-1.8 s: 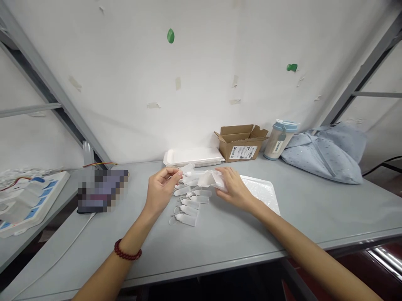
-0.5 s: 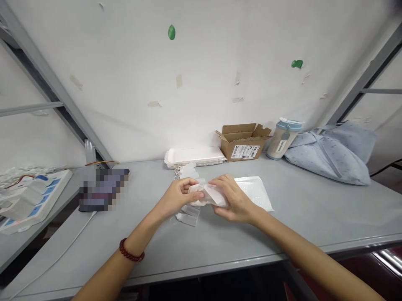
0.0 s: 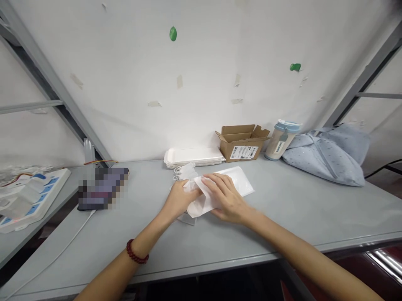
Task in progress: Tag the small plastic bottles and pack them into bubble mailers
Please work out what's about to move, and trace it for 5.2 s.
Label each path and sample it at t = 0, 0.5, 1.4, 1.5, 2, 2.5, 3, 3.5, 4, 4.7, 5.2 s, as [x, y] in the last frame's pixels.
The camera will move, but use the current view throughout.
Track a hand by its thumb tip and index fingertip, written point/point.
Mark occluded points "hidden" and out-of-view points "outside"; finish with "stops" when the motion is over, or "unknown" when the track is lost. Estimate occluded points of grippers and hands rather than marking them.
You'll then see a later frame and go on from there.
white bubble mailer: [221, 189] [210, 190] [200, 191] [211, 186] [219, 183] [250, 166] [249, 171] [244, 172] [242, 167] stops
white bubble mailer: [194, 154] [194, 154] [194, 154] [194, 154] [194, 154] [194, 154] [194, 154] [194, 154] [198, 153] [197, 158] [202, 160]
left hand: [203, 191]/[196, 193] [200, 190]/[196, 192] [198, 181]/[203, 189] [196, 179]/[203, 189] [201, 191]/[211, 185] [218, 165]/[217, 169] [212, 169]/[210, 165] [194, 159]/[197, 158] [191, 158]/[194, 160] [200, 175]/[206, 175] [173, 158]/[169, 155]
right hand: [210, 203]/[202, 182] [214, 195]/[201, 180] [218, 186]/[212, 173] [219, 186]/[210, 175] [222, 185]/[210, 177] [228, 174]/[223, 163] [224, 179]/[221, 181] [228, 180]/[222, 176] [230, 179]/[224, 178] [223, 172]/[217, 165] [225, 174]/[215, 163]

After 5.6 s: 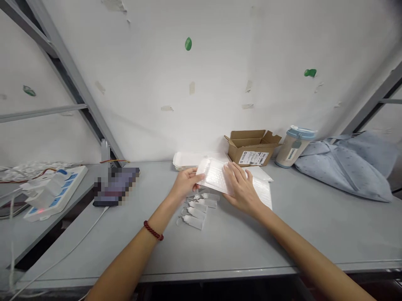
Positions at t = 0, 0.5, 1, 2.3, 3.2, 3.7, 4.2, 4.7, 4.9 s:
white bubble mailer: [232, 181] [242, 189] [240, 189] [247, 189] [247, 189] [248, 188] [245, 188] [250, 191] [249, 188]
small clear plastic bottle: hidden hidden hidden hidden [193, 173] [197, 171] [209, 180] hidden hidden
left hand: [206, 175]/[205, 174] [215, 181]/[206, 194] [202, 177]/[197, 189] [197, 176]/[198, 177] [183, 176]/[183, 177] [187, 170]/[188, 171] [200, 176]/[203, 179] [214, 187]/[222, 186] [195, 176]/[201, 173]
right hand: [222, 190]/[223, 168] [223, 199]/[223, 170] [223, 197]/[220, 175] [225, 192]/[222, 176] [225, 189]/[224, 175] [226, 187]/[225, 174] [227, 190]/[222, 177] [226, 189]/[224, 177] [228, 185]/[226, 173]

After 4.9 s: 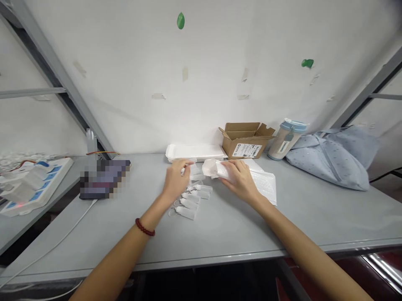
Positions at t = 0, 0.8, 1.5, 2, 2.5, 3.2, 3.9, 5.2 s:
white bubble mailer: [242, 179] [257, 174] [260, 177] hidden hidden hidden hidden [256, 161]
small clear plastic bottle: hidden [193, 157] [214, 171] hidden hidden hidden hidden hidden
left hand: [189, 167]/[195, 164] [178, 159]/[187, 153] [206, 180]/[217, 173] [204, 172]/[204, 174] [211, 187]/[200, 188] [195, 161]/[199, 167] [207, 179]/[217, 175] [206, 162]/[206, 163]
right hand: [222, 176]/[221, 165] [222, 177]/[221, 164] [221, 179]/[218, 167] [217, 184]/[214, 167] [216, 197]/[206, 176] [224, 182]/[209, 168] [225, 177]/[216, 175] [234, 174]/[222, 164]

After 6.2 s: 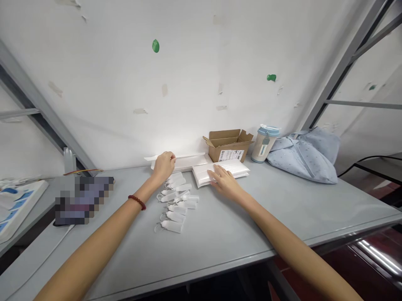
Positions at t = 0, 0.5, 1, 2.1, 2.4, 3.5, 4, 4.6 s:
white bubble mailer: [178, 156] [181, 172] [197, 175] [212, 193] [219, 187] [220, 189] [217, 191] [220, 187]
small clear plastic bottle: hidden hidden hidden hidden [174, 184] [174, 183] [186, 184] hidden
left hand: [174, 159]/[176, 161] [180, 188]/[187, 186] [175, 184]/[179, 174] unknown
right hand: [213, 182]/[209, 172] [206, 186]/[197, 177] [219, 180]/[203, 166] [200, 205]/[193, 182] [206, 192]/[201, 173] [205, 192]/[200, 175] [204, 195]/[197, 178] [207, 187]/[204, 171]

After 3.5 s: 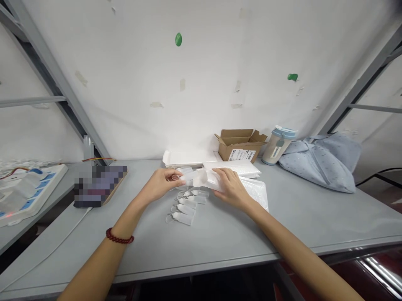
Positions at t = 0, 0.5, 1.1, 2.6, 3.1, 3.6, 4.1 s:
small clear plastic bottle: [187, 176] [199, 178] hidden hidden hidden hidden hidden
small clear plastic bottle: hidden hidden hidden [194, 183] [196, 183] [186, 176] [203, 178]
left hand: [187, 181]/[185, 180] [193, 179]/[196, 177] [191, 189]/[190, 193] [183, 186]/[183, 188] [188, 184]/[188, 188] [176, 168]/[176, 168] [196, 181]/[198, 178]
right hand: [216, 189]/[212, 171] [215, 191]/[209, 174] [218, 183]/[216, 168] [220, 181]/[219, 168] [218, 182]/[217, 169] [220, 186]/[223, 168] [217, 189]/[215, 173]

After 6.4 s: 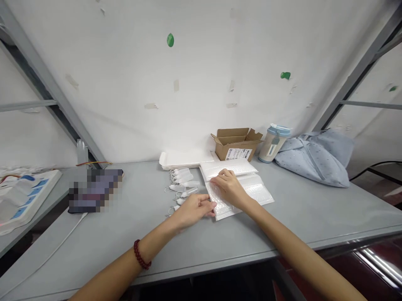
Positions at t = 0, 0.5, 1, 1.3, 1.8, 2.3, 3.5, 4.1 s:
white bubble mailer: [187, 158] [187, 158] [187, 158] [190, 157] [189, 151] [201, 166] [224, 183] [227, 182]
left hand: [219, 204]/[220, 207] [214, 192]/[216, 197] [216, 194]/[213, 201] [184, 161]/[186, 162] [182, 153]/[183, 154] [187, 174]/[190, 166] [193, 175]/[182, 188] [175, 198]/[177, 199]
right hand: [215, 181]/[211, 184] [214, 185]/[211, 185] [214, 184]/[215, 187] [214, 182]/[212, 186] [219, 176]/[214, 176] [220, 179]/[206, 172] [212, 189]/[201, 177] [214, 188]/[206, 173]

